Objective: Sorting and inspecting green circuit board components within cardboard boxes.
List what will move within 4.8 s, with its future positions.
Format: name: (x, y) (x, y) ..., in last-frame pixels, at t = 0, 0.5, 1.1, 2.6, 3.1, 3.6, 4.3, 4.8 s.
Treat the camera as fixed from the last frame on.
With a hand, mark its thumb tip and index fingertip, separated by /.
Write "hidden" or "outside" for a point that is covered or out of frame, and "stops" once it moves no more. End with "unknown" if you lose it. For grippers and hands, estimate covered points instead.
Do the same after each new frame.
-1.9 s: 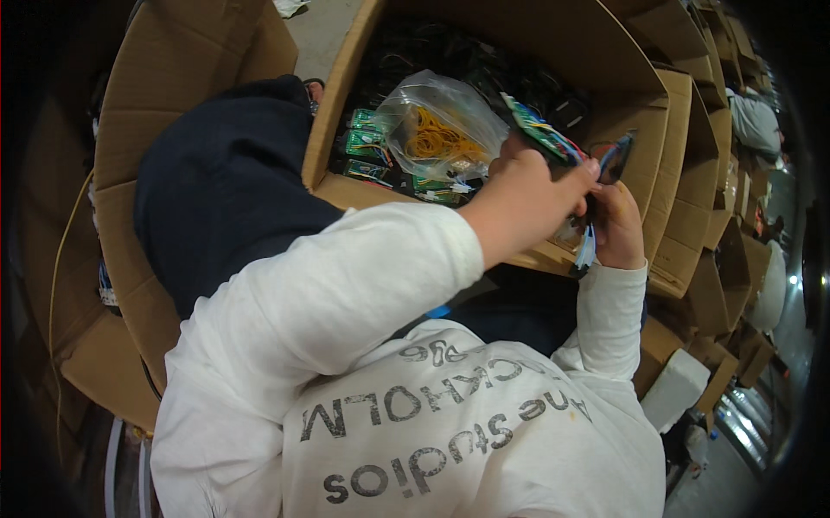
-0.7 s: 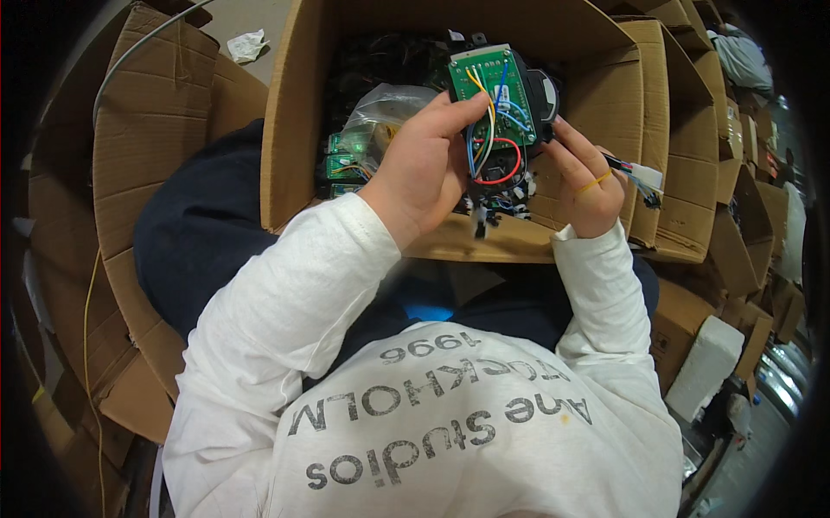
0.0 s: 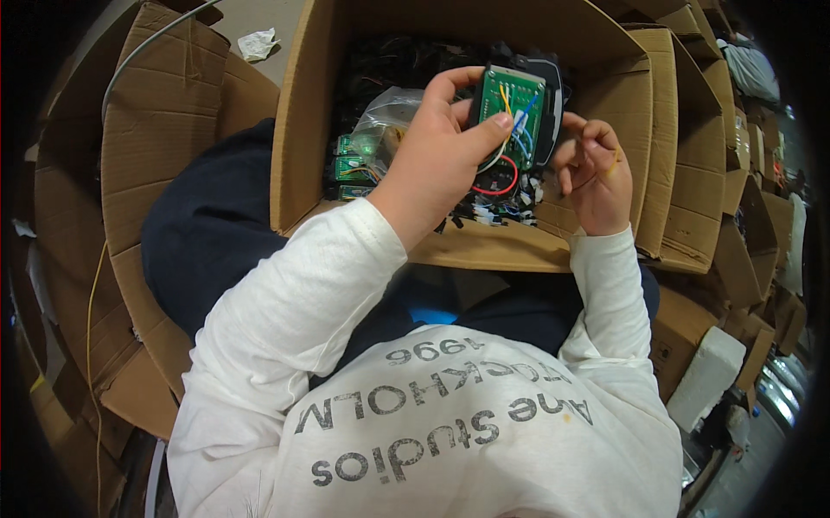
pair of wired green circuit board modules: (516, 117) (531, 148) (525, 149) (585, 236) (524, 212) (539, 221) (702, 162) hidden
yellow rubber band: (612, 166) (575, 168) (558, 192) (605, 196) (546, 208) (548, 220) hidden hidden
left hand: (512, 114)/(489, 82) (525, 165)/(521, 118) (518, 156)/(509, 116) (530, 235)/(536, 217) (521, 232)/(484, 214) (515, 241)/(490, 221) (518, 257)/(524, 223) (497, 270)/(502, 253)
right hand: (591, 148)/(577, 139) (540, 152)/(539, 106) (522, 169)/(526, 124) (652, 147)/(617, 80) (535, 246)/(527, 143) (557, 249)/(541, 220) (690, 147)/(669, 139) (427, 183)/(420, 165)

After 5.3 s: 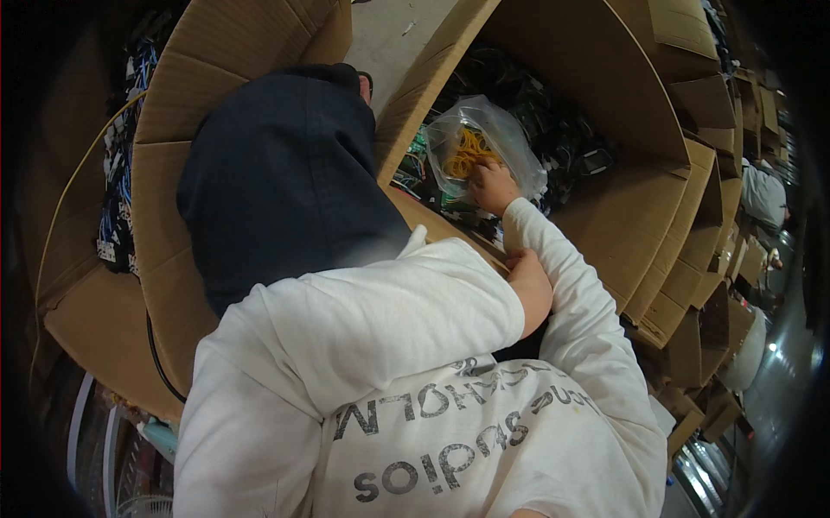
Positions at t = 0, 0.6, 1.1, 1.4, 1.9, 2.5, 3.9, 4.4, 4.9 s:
pair of wired green circuit board modules: hidden hidden hidden hidden hidden (505, 73) (612, 198) (604, 204) (612, 232)
yellow rubber band: hidden (502, 139) (534, 135) (548, 114) hidden hidden hidden (617, 261) (639, 263)
left hand: (522, 302)/(523, 290) (518, 303)/(528, 287) (517, 303)/(526, 283) (519, 300)/(532, 282) (513, 293)/(512, 279) (504, 288)/(507, 271) (621, 209)/(613, 183) (607, 210)/(601, 192) (617, 247)/(610, 201)
right hand: (474, 184)/(474, 169) (514, 153)/(504, 137) (551, 131)/(556, 119) (549, 99)/(557, 107) (466, 94)/(493, 74) (497, 84)/(503, 87) (624, 251)/(610, 235) (611, 256)/(596, 244) (640, 267)/(628, 217)

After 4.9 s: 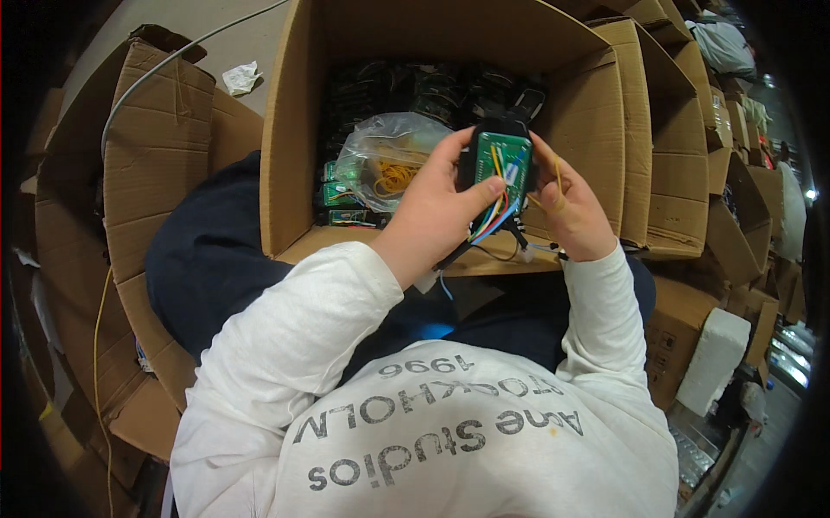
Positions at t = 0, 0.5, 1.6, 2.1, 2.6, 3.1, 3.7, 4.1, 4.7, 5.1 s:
pair of wired green circuit board modules: (501, 166) (512, 184) (522, 215) (552, 271) (545, 143) (512, 202) (522, 222) (526, 237) (512, 197) (571, 121)
yellow rubber band: (559, 179) (548, 175) (569, 195) (562, 200) (537, 165) (519, 201) (528, 219) (538, 239) (518, 193) hidden
left hand: (502, 178)/(482, 137) (510, 202)/(503, 154) (514, 238)/(486, 216) (520, 283)/(508, 246) (548, 143)/(542, 179) (516, 229)/(476, 221) (525, 231)/(495, 238) (533, 247)/(500, 249) (507, 218)/(480, 206) (499, 210)/(496, 180)
right hand: (549, 183)/(527, 139) (526, 188)/(516, 148) (528, 254)/(549, 151) (584, 130)/(555, 119) (635, 183)/(595, 107) (513, 229)/(516, 188) (539, 256)/(528, 196) (562, 277)/(530, 212) (521, 218)/(513, 185) (590, 141)/(597, 131)

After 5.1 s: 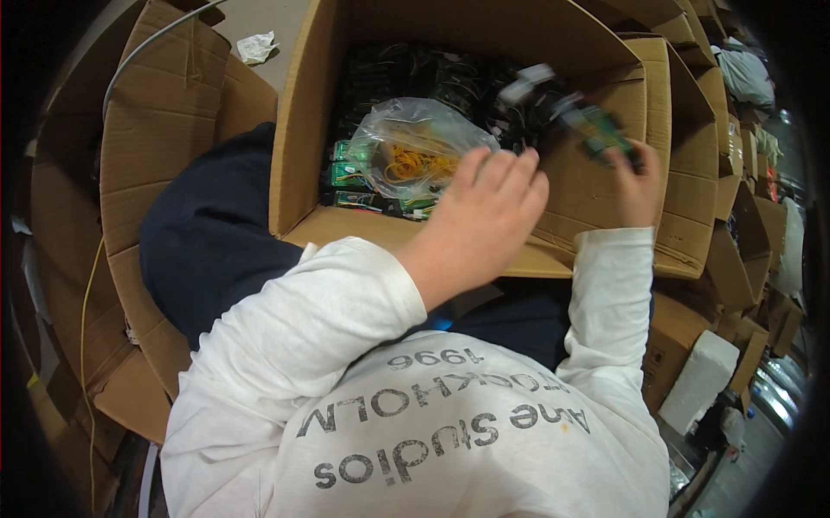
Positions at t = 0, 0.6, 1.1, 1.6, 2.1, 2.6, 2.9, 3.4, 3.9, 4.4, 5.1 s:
pair of wired green circuit board modules: hidden hidden hidden hidden hidden hidden hidden (497, 21) (492, 110) (543, 151) (535, 164)
left hand: (521, 214)/(523, 183) (483, 292)/(493, 264) (457, 293)/(464, 264) (460, 293)/(471, 258) (463, 294)/(470, 264) (446, 262)/(446, 236) (447, 271)/(451, 248) (493, 278)/(496, 249) (503, 125)/(482, 128) (551, 198)/(507, 136) (528, 212)/(498, 137)
right hand: (615, 155)/(622, 146) (443, 188)/(436, 172) (421, 174)/(418, 169) (431, 153)/(430, 148) (421, 71)/(419, 66) (392, 80)/(390, 87) (410, 75)/(411, 78) (550, 51)/(539, 34) (495, 247)/(481, 232) (573, 145)/(526, 133) (584, 149)/(553, 131)

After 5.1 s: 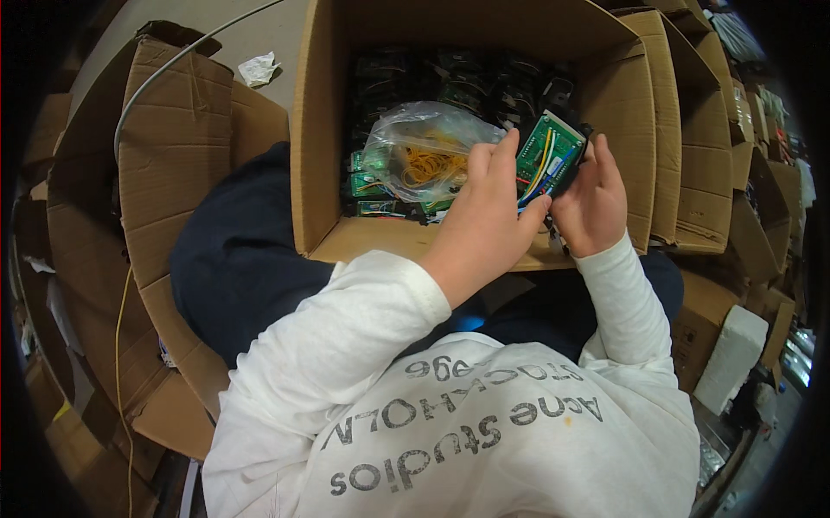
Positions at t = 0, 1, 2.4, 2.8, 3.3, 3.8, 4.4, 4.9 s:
pair of wired green circuit board modules: (550, 157) (548, 139) (578, 207) (558, 216) (705, 121) hidden hidden hidden
yellow rubber band: hidden (613, 149) (606, 182) (556, 219) hidden hidden hidden hidden
left hand: (549, 206)/(510, 134) (555, 162)/(536, 173) (574, 243)/(538, 222) (544, 250)/(514, 226) (537, 256)/(536, 249) (522, 281)/(534, 250) (486, 292)/(491, 268) (486, 288)/(492, 267)
right hand: (596, 137)/(564, 122) (605, 147)/(611, 99) (599, 239)/(683, 112) (569, 240)/(565, 135) (696, 131)/(695, 124) (457, 191)/(449, 180) (446, 190)/(446, 185) (449, 186)/(443, 182)

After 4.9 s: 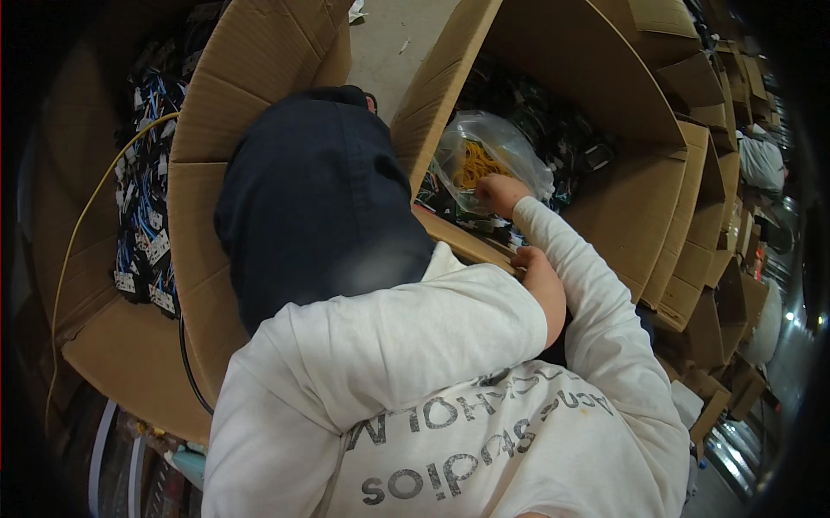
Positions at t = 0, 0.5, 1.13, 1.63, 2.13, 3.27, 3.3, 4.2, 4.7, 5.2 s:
pair of wired green circuit board modules: hidden hidden hidden hidden (556, 147) (668, 204) (669, 209) (614, 224) (641, 226) (608, 230)
yellow rubber band: hidden (483, 165) (532, 131) hidden hidden hidden hidden hidden hidden hidden
left hand: (524, 302)/(529, 285) (532, 296)/(536, 280) (537, 292)/(538, 279) (535, 297)/(538, 281) (537, 294)/(535, 275) (618, 264)/(598, 247) (618, 265)/(598, 246) (600, 240)/(594, 218) (600, 237)/(614, 181) (569, 246)/(546, 230)
right hand: (488, 198)/(482, 193) (489, 179)/(485, 174) (529, 133)/(527, 114) (556, 147)/(555, 144) (539, 159)/(550, 144) (681, 230)/(676, 227) (683, 236)/(677, 231) (618, 246)/(636, 203) (667, 234)/(657, 199) (669, 249)/(622, 185)

